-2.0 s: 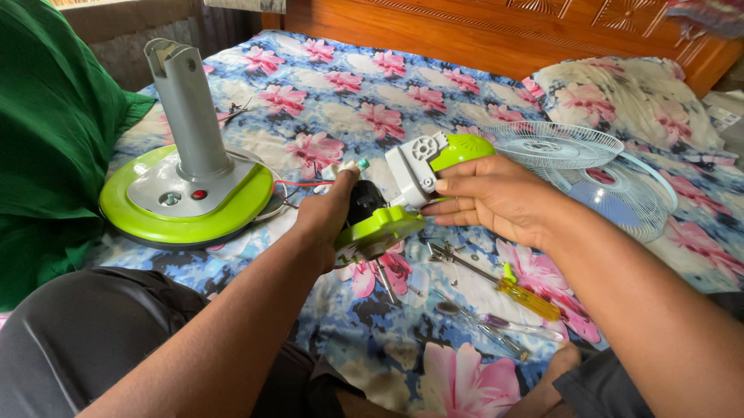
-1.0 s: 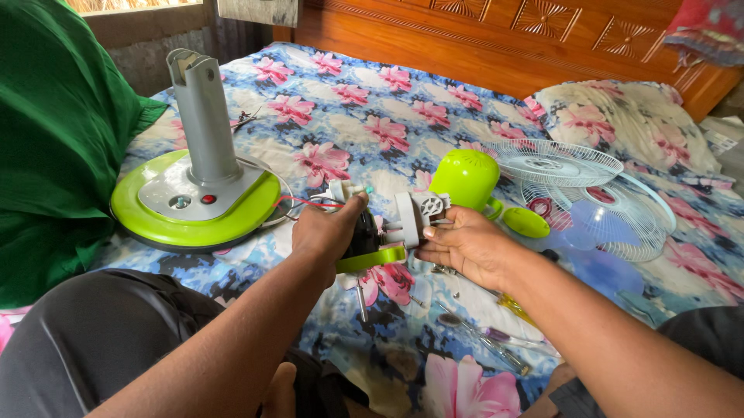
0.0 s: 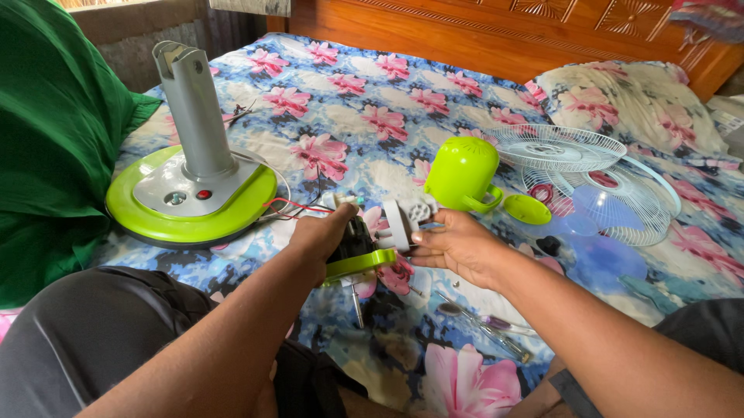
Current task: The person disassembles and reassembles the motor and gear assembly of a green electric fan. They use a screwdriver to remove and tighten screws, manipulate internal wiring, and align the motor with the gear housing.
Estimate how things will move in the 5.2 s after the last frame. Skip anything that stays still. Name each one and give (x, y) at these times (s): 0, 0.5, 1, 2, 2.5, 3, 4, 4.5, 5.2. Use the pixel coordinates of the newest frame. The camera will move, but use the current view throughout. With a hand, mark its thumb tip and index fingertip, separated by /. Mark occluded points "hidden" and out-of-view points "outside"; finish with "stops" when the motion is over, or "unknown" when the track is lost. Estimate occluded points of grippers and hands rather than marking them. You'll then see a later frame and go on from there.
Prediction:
fan motor with green front plate: (353, 242) (347, 245) (346, 244) (338, 252) (323, 262) (337, 257) (357, 261) (385, 267) (390, 261)
grey plastic fan neck bracket: (405, 222) (394, 213) (385, 204) (371, 197) (363, 212) (349, 202) (358, 197) (378, 216) (379, 212)
left hand: (356, 205)/(350, 229) (340, 207)/(343, 230) (339, 204)/(335, 233) (377, 215)/(380, 174) (367, 213)/(373, 182) (349, 205)/(347, 184) (367, 212)/(361, 189) (388, 230)/(380, 199) (391, 222)/(378, 193)
right hand: (415, 235)/(412, 226) (404, 224)/(402, 230) (409, 215)/(396, 224) (378, 218)/(385, 208) (340, 251)/(351, 242) (356, 245)/(370, 225) (383, 240)/(376, 191) (389, 234)/(385, 192) (471, 268)/(460, 259)

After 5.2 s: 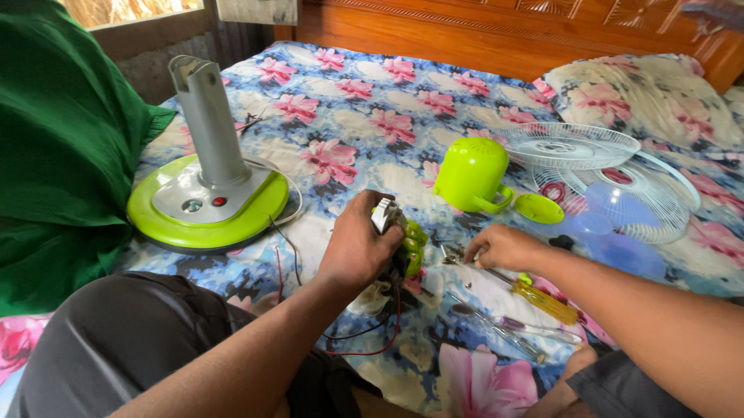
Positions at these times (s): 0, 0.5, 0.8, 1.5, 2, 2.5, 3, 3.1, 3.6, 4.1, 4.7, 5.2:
grey plastic fan neck bracket: (386, 215) (386, 215) (385, 214) (383, 213) (383, 213) (384, 214) (382, 212) (383, 211) (385, 208) (378, 206) (371, 203) (368, 200)
slim clear-handled screwdriver: (502, 331) (502, 331) (502, 331) (502, 331) (502, 331) (502, 331) (502, 331) (502, 331) (502, 331) (502, 331) (491, 311) (500, 322)
small metal screw: hidden (459, 255) (445, 245) (403, 215) (401, 215) (401, 213) (400, 210) (401, 210) (403, 209) hidden hidden hidden
left hand: (398, 224)/(384, 195) (398, 224)/(384, 199) (397, 226)/(382, 199) (397, 223)/(381, 200) (398, 223)/(382, 202) (399, 227)/(385, 202) (401, 220)/(385, 198) (400, 220)/(385, 201) (404, 217)/(388, 207) (398, 209)/(382, 210) (391, 208)/(372, 206) (387, 203)/(375, 201)
right hand: (480, 268)/(468, 260) (467, 263)/(464, 251) (473, 228)/(473, 229) (415, 215)/(408, 211) (411, 219)/(405, 214) (411, 218)/(406, 215) (411, 213)/(405, 217) (412, 212)/(404, 216) (414, 211)/(407, 215) (482, 210)/(478, 212) (485, 307)/(495, 308) (477, 312)/(492, 308)

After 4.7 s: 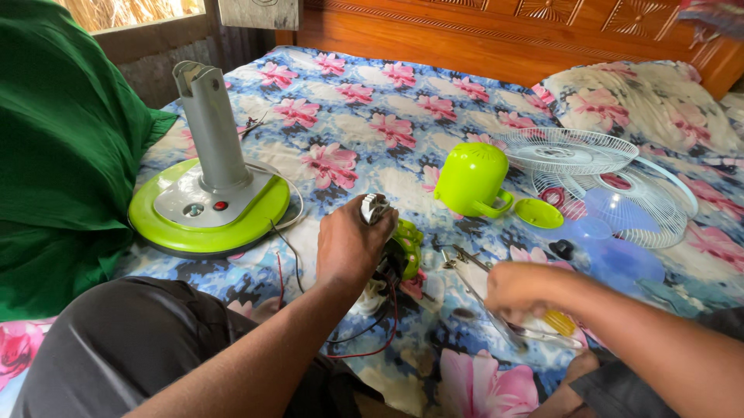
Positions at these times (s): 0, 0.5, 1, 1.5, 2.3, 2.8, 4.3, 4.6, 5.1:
slim clear-handled screwdriver: (494, 316) (503, 327) (460, 225) (458, 223) (459, 229) (457, 235) (436, 238) stops
right hand: (488, 312)/(497, 313) (480, 316)/(495, 313) (470, 239)/(467, 229) (472, 238)/(470, 231) (465, 221)/(460, 237) (446, 244)/(452, 226) (446, 240)/(445, 251) (436, 248)/(434, 242) (439, 239)/(434, 238)

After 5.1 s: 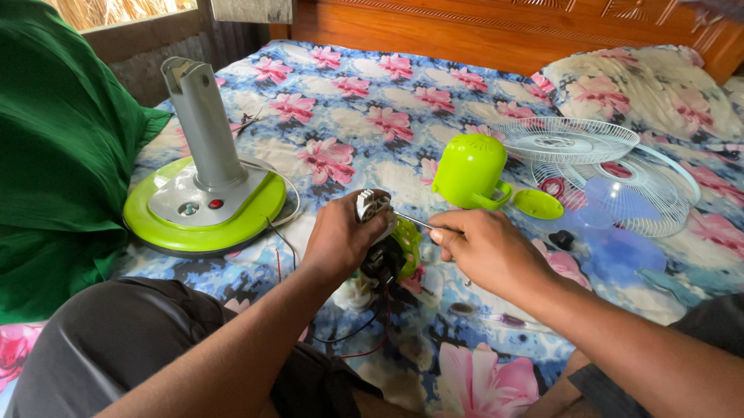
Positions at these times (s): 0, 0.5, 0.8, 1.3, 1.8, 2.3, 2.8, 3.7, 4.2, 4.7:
fan motor with green front plate: (384, 259) (385, 259) (387, 259) (387, 258) (389, 259) (389, 260) (390, 257) (396, 278) (419, 217) (413, 154)
grey plastic fan neck bracket: (373, 207) (373, 208) (374, 209) (372, 208) (374, 209) (375, 211) (378, 210) (399, 219) (481, 185) (486, 174)
slim clear-handled screwdriver: (432, 229) (425, 231) (430, 235) (437, 242) (440, 244) (447, 246) (493, 279) (475, 307) stops
left hand: (388, 216)/(382, 203) (388, 217)/(382, 203) (392, 217)/(385, 204) (390, 215)/(383, 200) (392, 216)/(376, 218) (391, 218)/(380, 219) (394, 214)/(375, 219) (419, 246)/(392, 198) (368, 163)/(338, 137) (414, 187)/(393, 239)
right hand: (435, 235)/(430, 235) (433, 237)/(428, 241) (425, 241)/(430, 249) (433, 236)/(428, 249) (429, 232)/(425, 251) (428, 223)/(425, 237) (470, 263)/(474, 268) (405, 239)/(393, 195) (496, 155)/(485, 167) (518, 152)/(487, 162)

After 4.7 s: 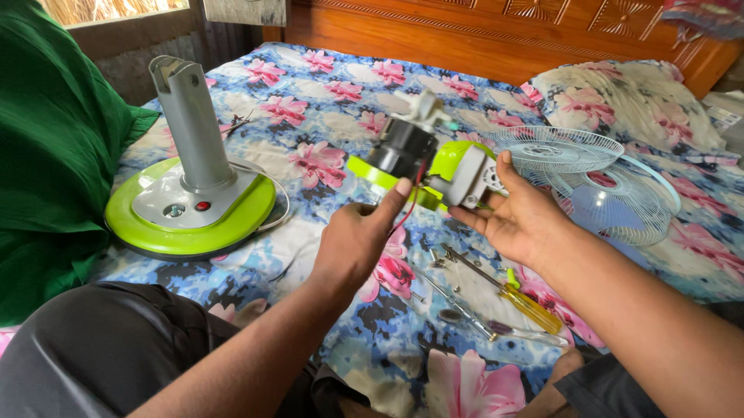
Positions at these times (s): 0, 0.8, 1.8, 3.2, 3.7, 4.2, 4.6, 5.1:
fan motor with green front plate: (402, 157) (353, 163) (357, 162) stops
grey plastic fan neck bracket: (474, 178) (389, 237) (394, 239) (397, 242) (396, 243) (398, 238) stops
left hand: (403, 190)/(382, 242) (332, 163)/(357, 167) (331, 167)/(360, 170) (338, 173)/(365, 178) (335, 173)/(360, 181) (340, 170)/(365, 177) stops
right hand: (506, 156)/(475, 166) (402, 233)/(397, 210) (397, 225)/(385, 240) (401, 222)/(388, 242) (405, 221)/(382, 239) (397, 229)/(398, 245) (393, 231)/(401, 248) (393, 225)/(398, 242)

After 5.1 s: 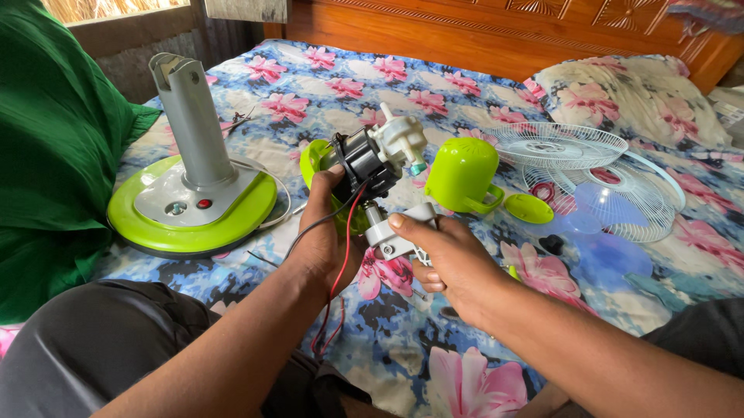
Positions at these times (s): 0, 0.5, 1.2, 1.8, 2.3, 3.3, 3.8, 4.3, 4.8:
fan motor with green front plate: (362, 161) (362, 166) (362, 186) (380, 229) (361, 286) (344, 252) stops
grey plastic fan neck bracket: (400, 233) (400, 238) (406, 237) (440, 218) (401, 209) (333, 187) stops
slim clear-handled screwdriver: (480, 332) (480, 332) (480, 332) (480, 332) (480, 332) (403, 222) (403, 231) (408, 235) (407, 237)
left hand: (337, 171)/(367, 173) (338, 174)/(368, 178) (340, 181)/(368, 191) (461, 282)/(458, 346) (408, 242)/(395, 196) (348, 195)/(338, 204) stops
right hand: (394, 222)/(398, 239) (404, 218)/(396, 235) (407, 210)/(422, 230) (436, 205)/(433, 214) (416, 208)/(404, 199) (413, 221)/(417, 239) (409, 225)/(413, 240) (413, 228)/(408, 238) (414, 231)/(401, 240)

